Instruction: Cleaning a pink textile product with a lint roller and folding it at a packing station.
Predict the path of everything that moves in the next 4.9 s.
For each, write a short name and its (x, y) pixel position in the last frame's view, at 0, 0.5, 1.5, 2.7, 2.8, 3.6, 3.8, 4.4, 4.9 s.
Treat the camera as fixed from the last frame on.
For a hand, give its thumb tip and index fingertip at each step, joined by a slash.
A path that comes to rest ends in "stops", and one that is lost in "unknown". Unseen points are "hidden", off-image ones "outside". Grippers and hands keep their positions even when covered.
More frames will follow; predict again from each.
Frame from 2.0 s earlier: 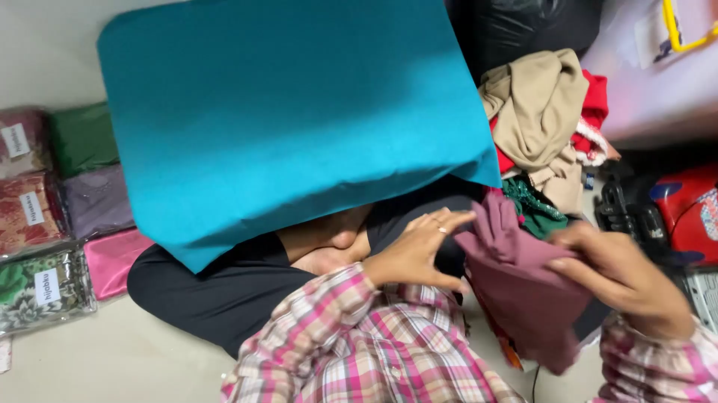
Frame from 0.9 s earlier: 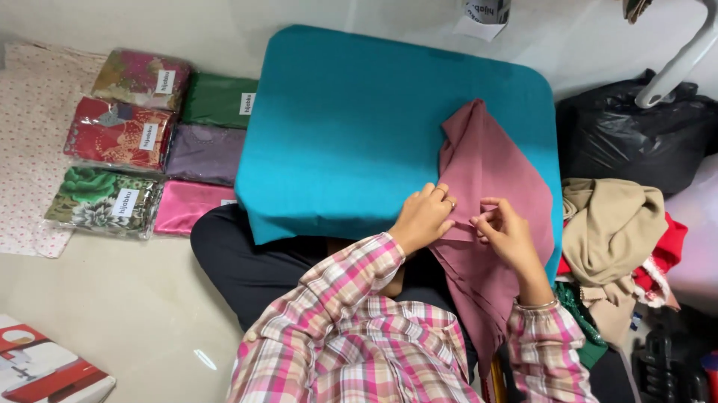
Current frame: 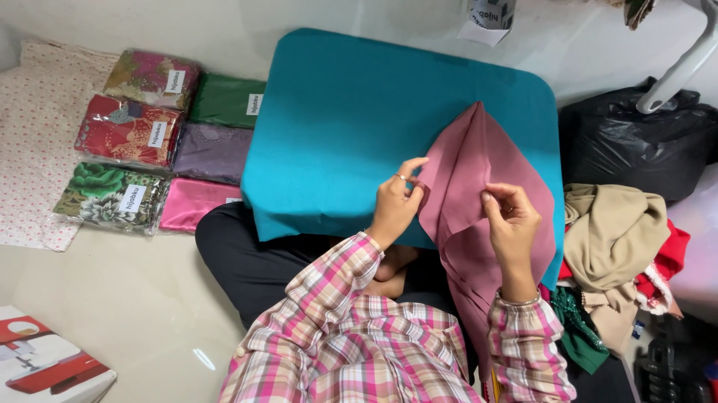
dusty pink cloth: (477, 196) (487, 168) (511, 201) (405, 214) (401, 230) (397, 203) (400, 200) (406, 204) (398, 200)
left hand: (415, 188)/(425, 165) (413, 187)/(430, 179) (495, 198)/(496, 200) (231, 53)/(236, 55) (263, 88)/(263, 91) (267, 101)/(264, 103) (264, 100)/(264, 102) (270, 113)/(271, 110) (228, 137)/(233, 138)
right hand: (483, 194)/(486, 184) (455, 187)/(459, 176) (459, 226)/(492, 207) (584, 154)/(583, 146) (544, 169)/(552, 157) (499, 184)/(500, 176) (526, 145)/(530, 142) (529, 134)/(535, 130) (667, 236)/(666, 237)

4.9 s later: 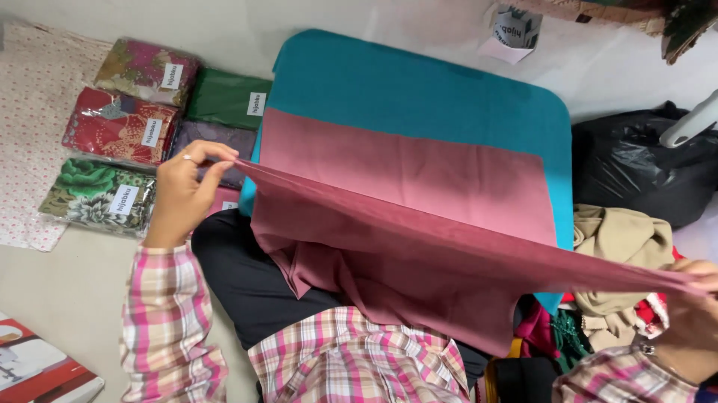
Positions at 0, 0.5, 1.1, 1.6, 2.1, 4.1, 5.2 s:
dusty pink cloth: (404, 229) (402, 227) (403, 225) (405, 228) (405, 240) hidden (410, 202)
left hand: (226, 158)/(232, 160) (282, 127)/(279, 108) (286, 130)/(283, 127) (276, 129)/(270, 127) (252, 147)/(256, 146) unknown
right hand: (678, 279)/(677, 279) (545, 162)/(550, 159) (541, 167)/(545, 162) (558, 162)/(564, 157) (569, 221)/(568, 216) unknown

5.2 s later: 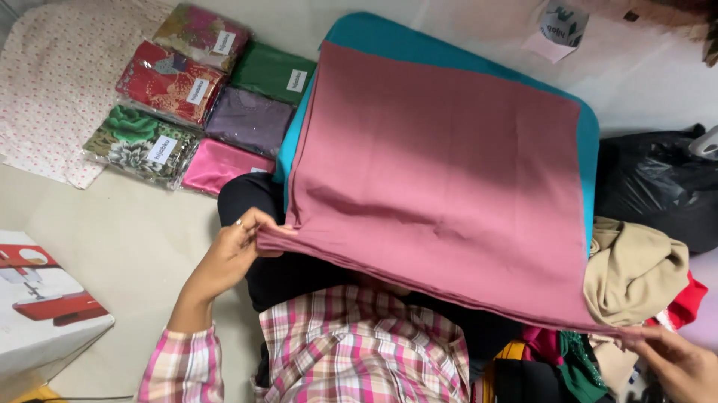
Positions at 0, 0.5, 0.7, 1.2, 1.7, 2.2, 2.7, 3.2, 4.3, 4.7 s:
dusty pink cloth: (440, 185) (519, 89) (579, 15) (437, 150) (434, 176) (431, 166) (441, 157) (448, 154) (436, 142) (436, 142)

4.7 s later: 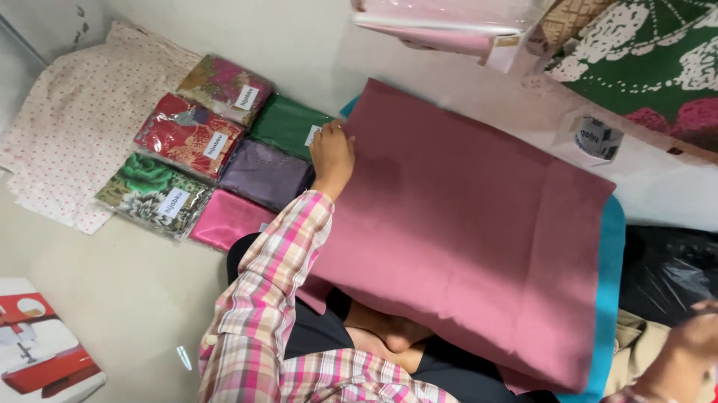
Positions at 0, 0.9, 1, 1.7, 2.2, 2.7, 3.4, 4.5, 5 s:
white lint roller: hidden (386, 146) (384, 124) (432, 126) (490, 149) (540, 183) (568, 246) (532, 197) (578, 192)
left hand: (356, 139)/(342, 128) (336, 136)/(336, 131) (343, 132)/(344, 126) (388, 158)/(376, 130) stops

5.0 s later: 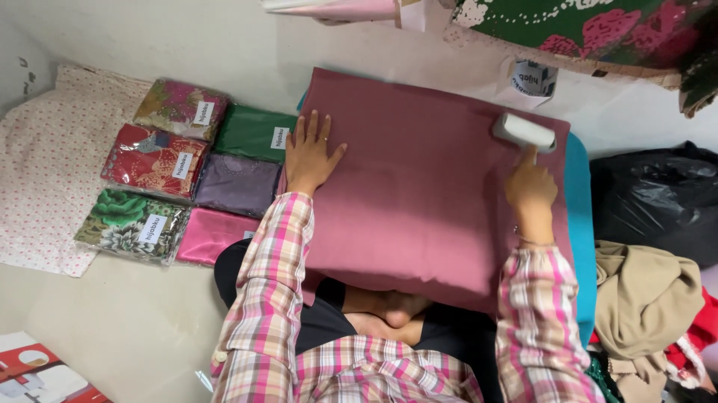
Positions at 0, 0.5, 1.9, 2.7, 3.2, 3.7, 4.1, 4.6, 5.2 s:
white lint roller: (526, 138) (550, 203) (349, 178) (337, 101) (423, 164) (448, 196) (518, 152) (558, 144) (578, 275)
left hand: (345, 145)/(328, 118) (360, 164)/(338, 130) (316, 188)/(293, 162) (328, 194)/(306, 166) (330, 195)/(305, 165) (329, 195)/(303, 166) (326, 194)/(303, 164) (324, 193)/(301, 164) (299, 221)/(260, 197)
right hand: (518, 168)/(529, 154) (537, 236)/(555, 219) (401, 197)/(376, 177) (354, 132)/(354, 107) (434, 203)/(437, 173) (456, 230)/(465, 201) (518, 184)/(530, 163) (553, 175)/(565, 164) (632, 318)/(612, 281)

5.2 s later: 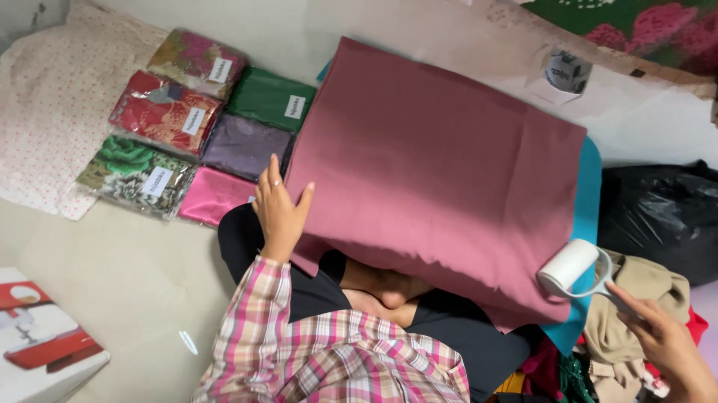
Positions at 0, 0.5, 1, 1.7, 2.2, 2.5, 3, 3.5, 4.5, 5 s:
dusty pink cloth: (438, 179) (438, 179) (438, 179) (438, 179) (438, 179) (438, 179) (449, 182) (443, 186) (491, 114) (458, 151)
white lint roller: (577, 272) (330, 169) (486, 242) (518, 145) (682, 234) (697, 215) (717, 190) hidden hidden hidden
left hand: (312, 186)/(276, 158) (292, 223)/(283, 218) (290, 227)/(286, 221) (278, 233)/(278, 233) (284, 234)/(280, 241) (291, 242)/(287, 239) (300, 255)/(301, 254) (301, 277)/(301, 277) (311, 78)/(320, 73) (321, 182)/(314, 166)
right hand: (622, 318)/(608, 282) (384, 178)/(359, 165) (532, 274)/(514, 243) (524, 182)/(531, 151) (660, 300)/(685, 263) unknown

